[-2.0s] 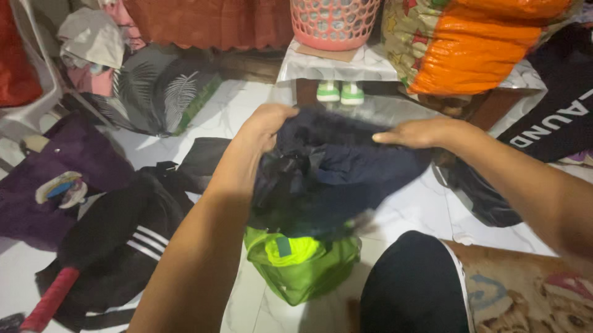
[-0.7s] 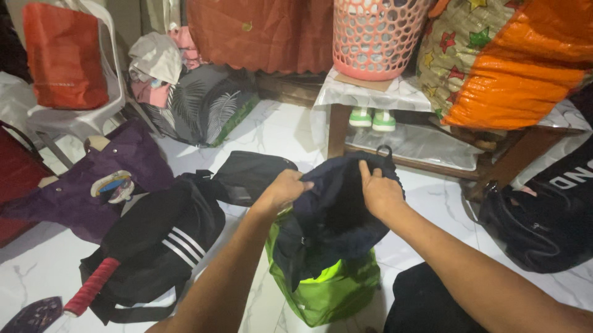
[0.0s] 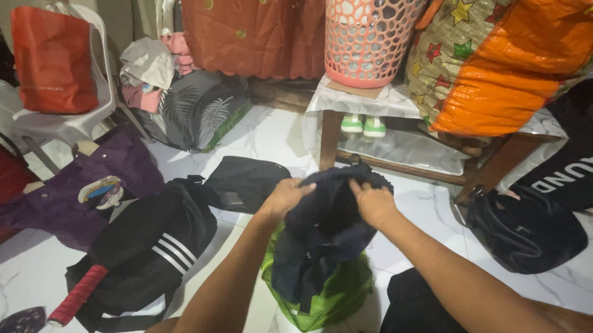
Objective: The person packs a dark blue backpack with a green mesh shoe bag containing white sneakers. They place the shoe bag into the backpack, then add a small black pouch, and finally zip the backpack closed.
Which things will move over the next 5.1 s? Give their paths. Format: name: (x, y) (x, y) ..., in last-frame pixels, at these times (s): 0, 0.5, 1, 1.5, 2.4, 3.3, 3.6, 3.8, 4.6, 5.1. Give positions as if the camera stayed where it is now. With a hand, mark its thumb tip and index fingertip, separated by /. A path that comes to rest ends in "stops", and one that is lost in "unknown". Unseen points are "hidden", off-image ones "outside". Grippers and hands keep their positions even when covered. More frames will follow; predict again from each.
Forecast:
dark blue backpack with white stripes: (326, 227) (268, 208) (222, 225) (213, 224) (243, 246) (204, 272) (204, 272) (204, 272) (204, 272) (240, 284)
green mesh bag with neon yellow contents: (310, 273) (310, 273) (310, 273) (306, 269) (306, 181) (264, 172) (278, 219) (279, 245) (325, 164) (350, 154)
left hand: (311, 187)/(311, 188) (238, 135)/(242, 142) (201, 173)/(198, 176) (180, 177)/(189, 180) (233, 211)/(228, 202) (239, 158)/(266, 160) (265, 175)/(290, 185) (270, 192)/(291, 204) (314, 149)/(328, 150) (325, 271)/(314, 254)
right hand: (363, 205)/(352, 180) (311, 167)/(302, 149) (336, 242)/(343, 240) (327, 280)/(346, 272) (356, 155)/(345, 152) (342, 161)/(363, 132) (311, 223)/(313, 162) (301, 249)/(294, 220) (347, 185)/(339, 168) (387, 164)/(386, 148)

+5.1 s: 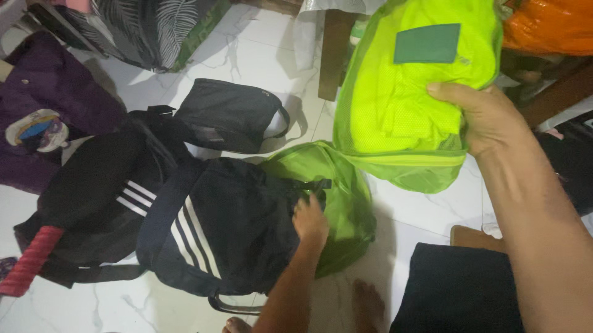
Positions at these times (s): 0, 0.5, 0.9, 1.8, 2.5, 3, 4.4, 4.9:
dark blue backpack with white stripes: (227, 227) (212, 224) (215, 227) (248, 238) (255, 228) (263, 227) (261, 210) (267, 198)
green mesh bag with neon yellow contents: (417, 83) (421, 92) (413, 97) (301, 230) (301, 241) (301, 246) (297, 191) (297, 191)
left hand: (321, 213)/(310, 194) (269, 199)/(269, 198) (229, 190)/(219, 179) (263, 150)/(257, 145) (288, 156)/(286, 152) (282, 159)/(285, 157) (240, 130)/(249, 141) (215, 118)/(224, 123)
right hand: (429, 90)/(429, 63) (426, 100)/(423, 76) (419, 108)/(414, 83) (318, 208)/(302, 185) (282, 199)/(280, 192) (300, 224)/(294, 219) (290, 188)/(283, 180) (316, 171)/(320, 162)

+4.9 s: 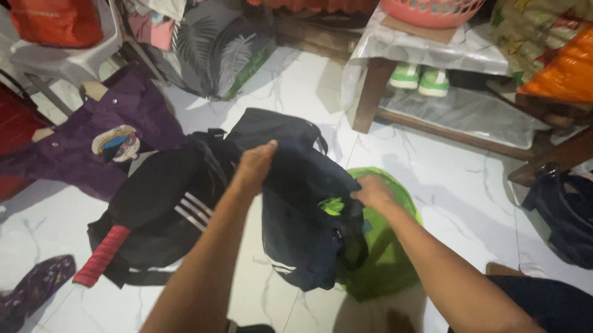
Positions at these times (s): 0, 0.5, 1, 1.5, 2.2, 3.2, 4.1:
dark blue backpack with white stripes: (309, 217) (314, 219) (329, 215) (378, 201) (376, 199) (362, 213) (417, 184)
left hand: (272, 143)/(277, 149) (298, 154)/(295, 164) (336, 145)/(333, 152) (372, 136)/(369, 141) (387, 159)/(380, 163) (394, 190)/(395, 176) (519, 192)/(537, 168)
right hand: (352, 198)/(355, 190) (374, 199)/(380, 189) (434, 171)/(432, 162) (530, 210)/(523, 199) (572, 225)/(565, 215) (573, 224)/(567, 211) (585, 225)/outside

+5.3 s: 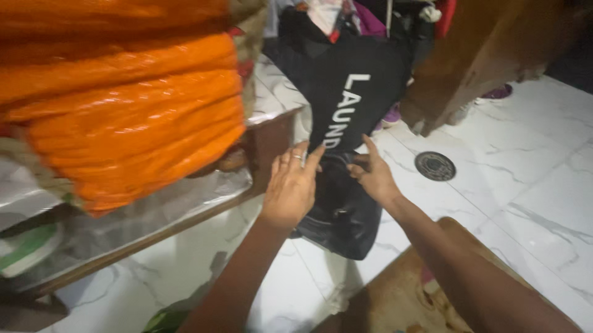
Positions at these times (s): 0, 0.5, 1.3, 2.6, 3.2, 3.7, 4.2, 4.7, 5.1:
left hand: (310, 175)/(320, 149) (324, 170)/(330, 135) (543, 134)/(505, 97) (458, 182)/(433, 144) (393, 170)/(368, 138) (363, 152)/(343, 130) (325, 92)/(313, 64) (362, 19)/outside outside
right hand: (352, 168)/(366, 136) (361, 150)/(356, 136) (464, 116)/(432, 89) (419, 200)/(440, 140) (372, 214)/(408, 139) (365, 183)/(377, 120) (361, 93)/(382, 52) (383, 28)/outside outside

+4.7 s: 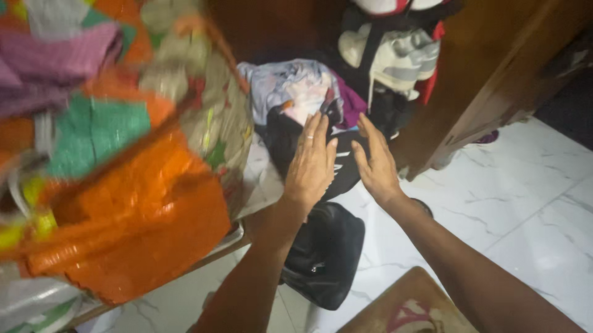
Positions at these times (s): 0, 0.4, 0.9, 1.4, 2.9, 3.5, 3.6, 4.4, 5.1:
white and grey sneaker: (380, 60) (380, 60) (380, 60) (380, 60) (399, 107) (441, 126) (439, 145) outside hidden
white and grey sneaker: (422, 56) (422, 56) (422, 56) (422, 56) (444, 78) (501, 94) (494, 116) outside hidden
left hand: (334, 143)/(323, 118) (401, 101)/(386, 74) (438, 69)/(420, 36) (438, 61)/(416, 35) (415, 103)/(399, 85) (413, 119)/(399, 102) (392, 138)/(382, 122) outside unknown
right hand: (353, 145)/(364, 116) (415, 103)/(428, 64) (444, 81)/(454, 43) (457, 90)/(453, 86) (434, 111)/(432, 103) (514, 153)/(494, 131) (513, 170)/(495, 146) outside unknown

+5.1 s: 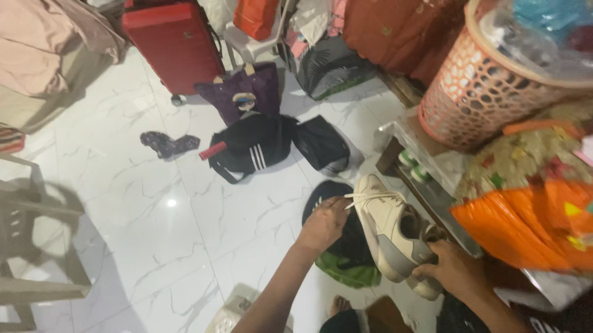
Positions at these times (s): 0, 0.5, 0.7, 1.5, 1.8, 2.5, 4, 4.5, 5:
white and grey sneaker: (389, 227) (381, 187) (375, 172) (337, 159) (333, 166) (335, 186) (346, 181) (342, 164) (341, 229)
white and grey sneaker: (426, 254) (412, 205) (403, 189) (356, 168) (350, 170) (356, 201) (361, 218) (365, 210) (349, 254)
left hand: (345, 213)/(347, 204) (322, 174)/(323, 169) (327, 163)/(327, 159) (326, 153)/(328, 147) (328, 153)/(330, 148) (343, 172)/(349, 170) (383, 220)/(382, 225) (367, 211)/(363, 207) (366, 222)/(372, 228)
right hand: (416, 274)/(425, 256) (402, 227)/(410, 218) (392, 212)/(404, 201) (351, 194)/(360, 181) (348, 198)/(355, 186) (354, 222)/(359, 209) (353, 261)/(349, 250) (350, 232)/(357, 225) (346, 255)/(352, 233)

